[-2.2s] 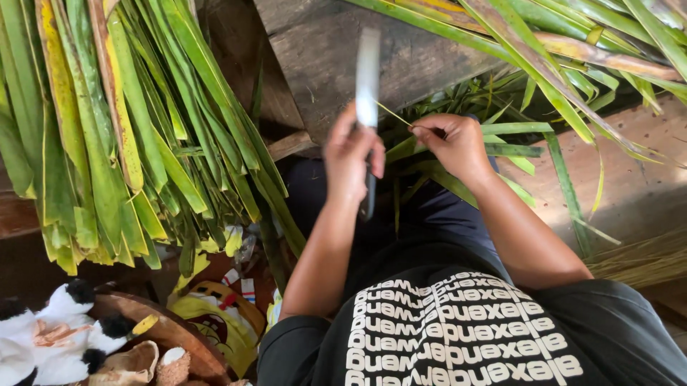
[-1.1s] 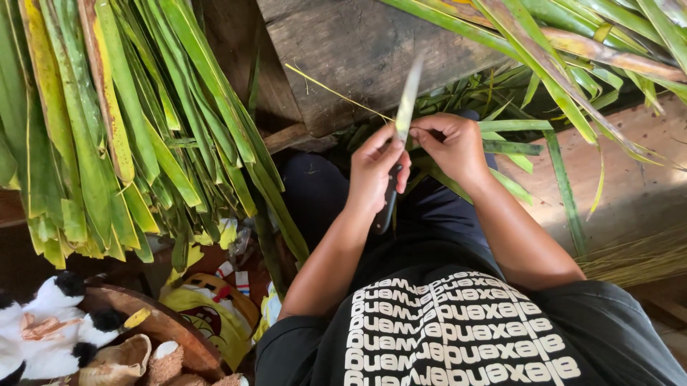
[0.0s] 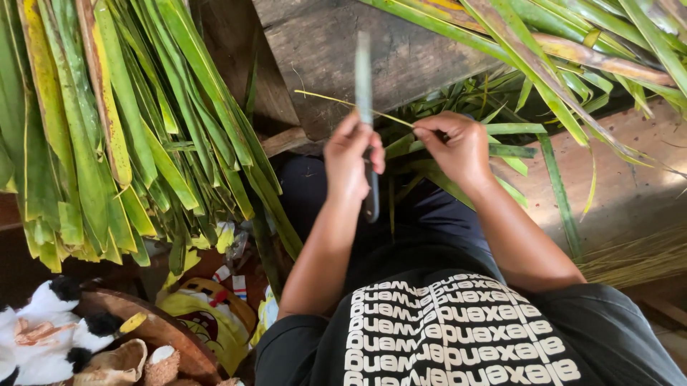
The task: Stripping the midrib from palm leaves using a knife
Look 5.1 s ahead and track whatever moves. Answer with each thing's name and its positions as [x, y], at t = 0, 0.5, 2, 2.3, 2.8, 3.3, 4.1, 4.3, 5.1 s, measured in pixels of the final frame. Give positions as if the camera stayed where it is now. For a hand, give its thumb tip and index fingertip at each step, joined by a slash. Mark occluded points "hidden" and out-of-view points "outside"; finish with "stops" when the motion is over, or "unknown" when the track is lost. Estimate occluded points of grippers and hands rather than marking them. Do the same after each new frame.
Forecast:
black-handled kitchen knife: [366, 127] [354, 158] [387, 137] [372, 122] [381, 122] [376, 127] [361, 122] [377, 135] [362, 122]
thin palm midrib: [395, 119] [434, 101] [363, 85] [356, 88] [359, 85] [353, 89] [347, 94] [361, 96] [377, 117]
left hand: [371, 128]/[368, 109] [343, 164]/[356, 146] [388, 136]/[380, 105] [375, 128]/[364, 98] [380, 126]/[369, 96] [373, 129]/[362, 102] [365, 132]/[355, 103] [375, 137]/[365, 105] [366, 127]/[356, 100]
right hand: [424, 133]/[418, 130] [460, 81]/[444, 92] [398, 117]/[394, 121] [398, 124]/[392, 125] [400, 122]/[395, 121] [393, 123]/[387, 123] [392, 128]/[385, 128] [394, 125]/[387, 125] [398, 134]/[392, 130]

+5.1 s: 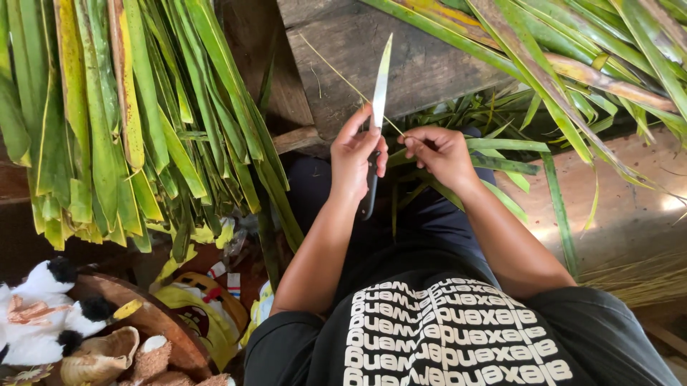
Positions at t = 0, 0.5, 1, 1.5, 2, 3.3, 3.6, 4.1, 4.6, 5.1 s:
black-handled kitchen knife: [377, 127] [377, 126] [367, 120] [398, 139] [363, 121] [400, 139] [382, 132] [395, 135] [346, 150] [375, 151]
thin palm midrib: [391, 123] [394, 123] [397, 126] [387, 114] [394, 129] [388, 120] [397, 130] [411, 129] [403, 117] [413, 116]
left hand: [380, 132]/[372, 105] [379, 132]/[368, 105] [369, 126]/[357, 98] [399, 144]/[391, 113] [367, 127]/[361, 106] [400, 145]/[392, 117] [377, 137]/[366, 111] [387, 139]/[379, 114] [359, 154]/[346, 141] [387, 153]/[370, 127]
right hand: [410, 141]/[404, 138] [412, 138]/[406, 136] [419, 139]/[413, 136] [414, 138]/[409, 133] [416, 141]/[411, 138] [415, 139]/[411, 134] [416, 144]/[413, 141] [429, 143]/[426, 140] [426, 144]/[423, 139] [418, 135]/[421, 130]

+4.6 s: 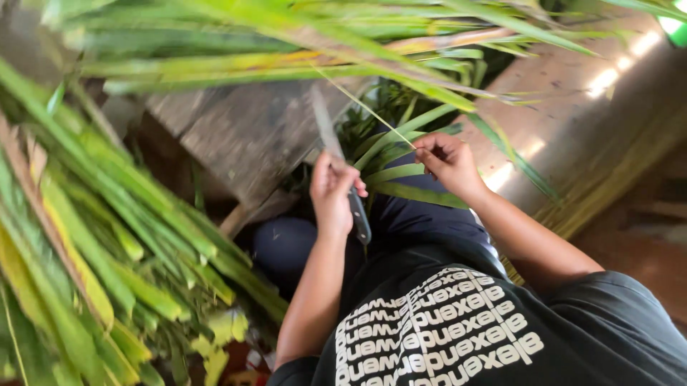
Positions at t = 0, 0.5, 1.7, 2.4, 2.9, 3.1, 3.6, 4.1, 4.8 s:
black-handled kitchen knife: [339, 166] [369, 165] [357, 107] [383, 184] [387, 183] [374, 177] [307, 176] [288, 190] [267, 175]
long green palm leaflet: hidden hidden hidden hidden hidden hidden hidden [266, 112] [274, 129]
left hand: [353, 169]/[339, 158] [380, 166]/[362, 141] [368, 119]/[347, 88] [367, 171]/[365, 169] [369, 193]/[366, 179] [372, 199]/[371, 190] [315, 188]/[316, 186] [292, 198]/[295, 198] [268, 180]/[272, 178]
right hand: [419, 155]/[415, 150] [410, 146]/[412, 142] [385, 64]/[382, 61] [382, 165]/[386, 170] [400, 157]/[403, 165] [388, 153]/[391, 159] [289, 171]/[289, 164] [272, 157]/[285, 140] [288, 168]/[293, 155]

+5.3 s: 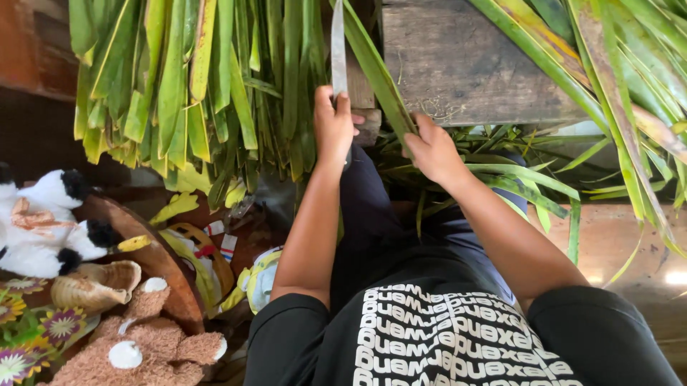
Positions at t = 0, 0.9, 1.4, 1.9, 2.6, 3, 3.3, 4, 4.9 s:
black-handled kitchen knife: [340, 88] [409, 119] [421, 129] [436, 163] [434, 165] [430, 165] [431, 162] [437, 156] [434, 151]
long green palm leaflet: [381, 80] [411, 84] [448, 82] [425, 95] [418, 107] [421, 108] [425, 111] [426, 118] [428, 124]
left hand: [342, 95]/[341, 93] [407, 135]/[409, 138] [422, 148]/[422, 152] [437, 163]/[439, 170] [428, 169]/[433, 147] [423, 169]/[430, 148] [425, 167]/[433, 147] [438, 158]/[432, 140] [433, 150]/[427, 139]
right hand: [404, 140]/[404, 136] [450, 152]/[451, 137] [481, 151]/[487, 126] [461, 149]/[457, 150] [452, 157]/[450, 159] [452, 154]/[449, 158] [450, 156]/[448, 162] [458, 168]/[458, 181] [459, 167]/[453, 164]

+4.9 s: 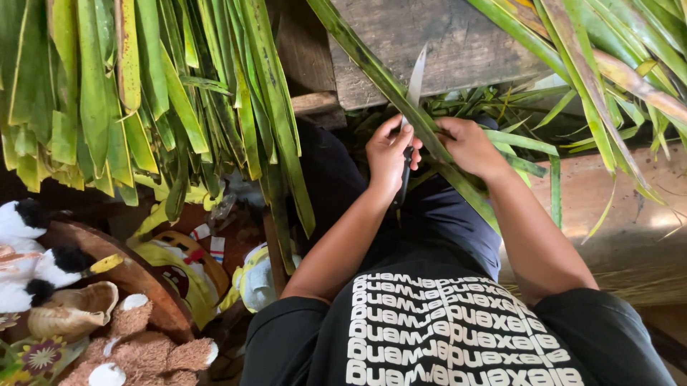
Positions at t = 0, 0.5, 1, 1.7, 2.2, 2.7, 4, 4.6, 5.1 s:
long green palm leaflet: [399, 99] [405, 101] [407, 100] [405, 101] [406, 102] [410, 100] [418, 121] [426, 127] [435, 138]
right hand: [436, 141]/[430, 138] [456, 152]/[456, 149] [448, 143]/[445, 137] [427, 124]/[422, 120] [444, 138]/[439, 135] [434, 131]/[432, 129] [457, 157]/[454, 153] [449, 146]/[446, 142] [439, 136]/[435, 131]

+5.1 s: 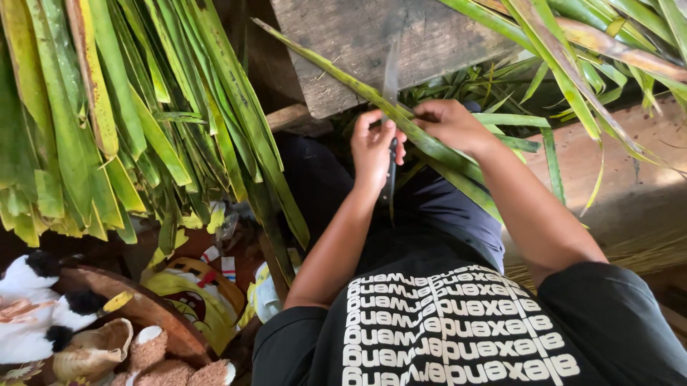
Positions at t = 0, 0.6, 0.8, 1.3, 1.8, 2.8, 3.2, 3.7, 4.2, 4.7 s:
black-handled kitchen knife: [389, 123] [374, 113] [385, 119] [385, 115] [388, 120] [364, 140] [341, 162] [340, 174] [338, 153] [385, 122]
long green palm leaflet: [413, 131] [421, 136] [426, 143] [426, 143] [433, 158] [460, 153] [462, 158] [463, 164] [469, 168] [475, 168]
left hand: [388, 121]/[382, 113] [374, 114]/[367, 106] [386, 120]/[380, 111] [386, 125]/[378, 99] [385, 135]/[380, 103] [363, 150]/[370, 119] [338, 175]/[346, 144] [334, 183]/[346, 155] [330, 171]/[340, 133] [385, 135]/[385, 104]
right hand: [417, 128]/[413, 124] [430, 137]/[425, 131] [407, 125]/[401, 118] [399, 113]/[394, 108] [399, 114]/[395, 110] [412, 118]/[406, 120] [405, 115]/[401, 119] [400, 128]/[385, 128] [404, 110]/[393, 89] [404, 129]/[406, 111]

